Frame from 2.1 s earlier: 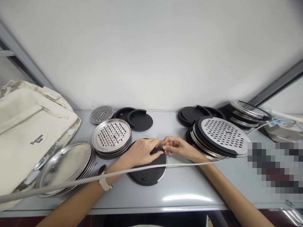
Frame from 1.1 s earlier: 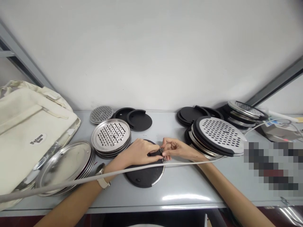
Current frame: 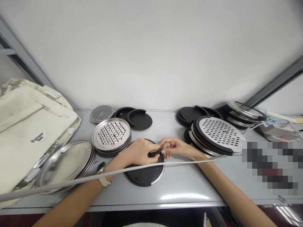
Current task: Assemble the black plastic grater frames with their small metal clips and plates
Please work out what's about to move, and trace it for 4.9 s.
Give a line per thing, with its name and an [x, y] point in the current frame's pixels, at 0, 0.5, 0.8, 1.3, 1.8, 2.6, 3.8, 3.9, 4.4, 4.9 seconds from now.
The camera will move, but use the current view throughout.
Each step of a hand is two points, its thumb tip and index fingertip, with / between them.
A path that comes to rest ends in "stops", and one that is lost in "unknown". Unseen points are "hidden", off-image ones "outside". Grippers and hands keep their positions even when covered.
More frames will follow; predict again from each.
left hand: [158, 156]/[155, 156] [158, 156]/[151, 156] [159, 155]/[153, 156] [158, 155]/[155, 156] [158, 154]/[154, 155] [159, 151]/[152, 153] [158, 148]/[153, 150] [158, 148]/[153, 150] [159, 151]/[155, 150] [159, 151]/[157, 150]
right hand: [163, 151]/[160, 149] [165, 146]/[166, 150] [163, 148]/[164, 152] [160, 147]/[164, 153] [161, 147]/[169, 155] [162, 147]/[167, 153] [163, 146]/[168, 153] [163, 145]/[166, 152] [162, 146]/[166, 154] [163, 148]/[166, 154]

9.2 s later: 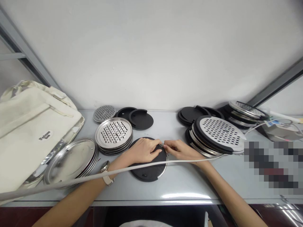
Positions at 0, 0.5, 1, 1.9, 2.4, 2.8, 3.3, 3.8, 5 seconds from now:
left hand: [161, 150]/[158, 150] [161, 150]/[161, 148] [161, 150]/[160, 149] [161, 151]/[161, 148] [161, 151]/[168, 144] [161, 151]/[167, 146] [161, 151]/[168, 143] [162, 151]/[165, 148] [162, 151]/[168, 146]
right hand: [165, 146]/[172, 154] [165, 146]/[171, 154] [164, 146]/[171, 155] [164, 147]/[167, 154] [164, 147]/[163, 150] stops

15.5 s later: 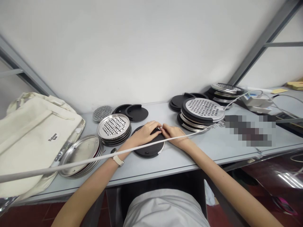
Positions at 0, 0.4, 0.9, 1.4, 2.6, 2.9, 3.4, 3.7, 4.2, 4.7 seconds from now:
left hand: [160, 132]/[163, 129] [160, 133]/[164, 128] [159, 133]/[163, 127] [160, 133]/[163, 127] [160, 133]/[162, 126] [160, 133]/[162, 125] [161, 134]/[164, 125] [160, 129]/[163, 124] [159, 126]/[159, 122] [156, 122]/[155, 120]

